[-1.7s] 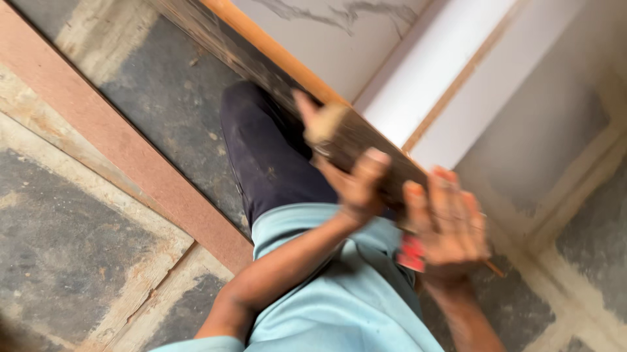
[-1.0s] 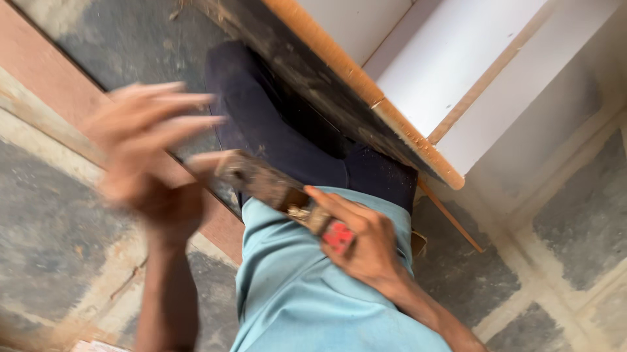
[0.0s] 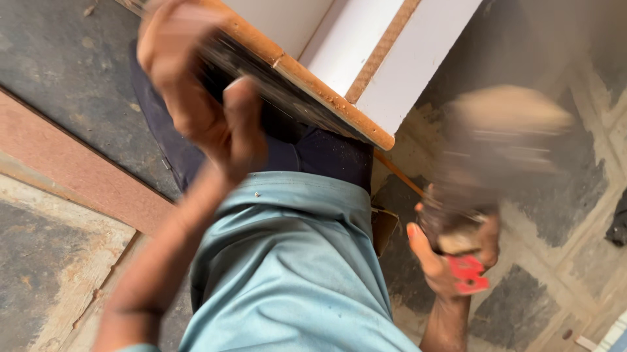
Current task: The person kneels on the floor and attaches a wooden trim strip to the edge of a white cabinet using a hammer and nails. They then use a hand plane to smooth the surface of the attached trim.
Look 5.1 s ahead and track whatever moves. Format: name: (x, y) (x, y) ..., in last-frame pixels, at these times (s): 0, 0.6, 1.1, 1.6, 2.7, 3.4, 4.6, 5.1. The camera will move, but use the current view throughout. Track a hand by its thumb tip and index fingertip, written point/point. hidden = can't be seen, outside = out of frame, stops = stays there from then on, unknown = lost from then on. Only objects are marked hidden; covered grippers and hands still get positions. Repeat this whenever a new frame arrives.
wooden hand plane with red blade: (470, 191) (361, 150) (221, 48) outside (353, 255) (372, 212) (348, 207) (344, 204)
hammer with wooden handle: hidden hidden hidden hidden hidden (343, 210) (456, 251) (418, 236)
left hand: (272, 100)/(209, 18) (349, 116)/(233, 55) outside outside (349, 294)/(356, 236) (375, 203)/(365, 191) (348, 207)/(335, 192) (344, 203)/(330, 189)
right hand: (414, 227)/(476, 190) (408, 183)/(414, 160) (288, 183)/(308, 81) (286, 94)/(277, 11) (398, 273)/(397, 256) (328, 262)/(325, 271) (449, 265)/(474, 241) (428, 256)/(446, 227)

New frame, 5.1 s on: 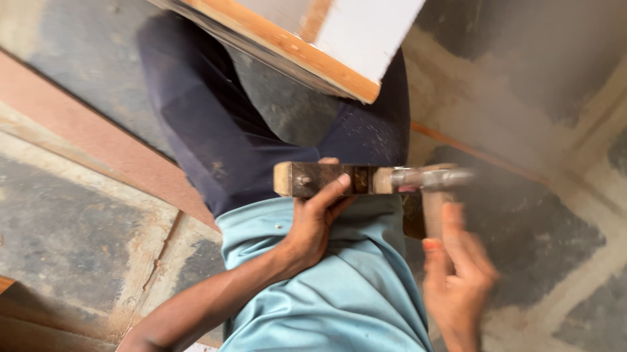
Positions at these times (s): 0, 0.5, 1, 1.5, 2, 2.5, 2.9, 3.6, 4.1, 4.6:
wooden hand plane with red blade: (345, 180) (343, 180) (345, 176) (345, 172) (344, 179) (336, 189) (341, 234) (303, 124) (76, 8) (266, 97)
hammer with wooden handle: (436, 217) (501, 223) (478, 209) (542, 217) (452, 169) (418, 142) stops
left hand: (339, 179)/(332, 164) (337, 181)/(333, 166) (336, 177)/(334, 166) (337, 174)/(334, 163) (346, 192)/(330, 160) (338, 198)/(335, 171) (340, 264)/(352, 210) (292, 97)/(173, 42) outside (251, 69)/(149, 25)
right hand: (452, 243)/(475, 206) (486, 235)/(521, 209) (469, 229)/(504, 203) (511, 226)/(562, 206) (445, 166)/(470, 133) (438, 184)/(433, 148) (346, 235)/(370, 192) (377, 188)/(387, 141) (234, 93)/outside (360, 151)/(348, 91)

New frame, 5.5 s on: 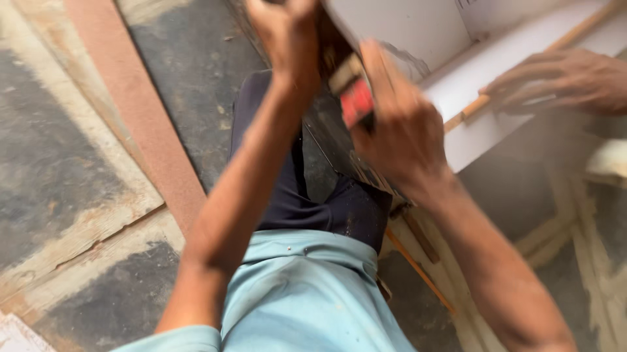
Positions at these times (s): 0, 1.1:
wooden hand plane with red blade: (331, 44) (374, 167)
left hand: (307, 2)/outside (381, 151)/(344, 87)
right hand: (363, 105)/(376, 51) (394, 201)/(406, 182)

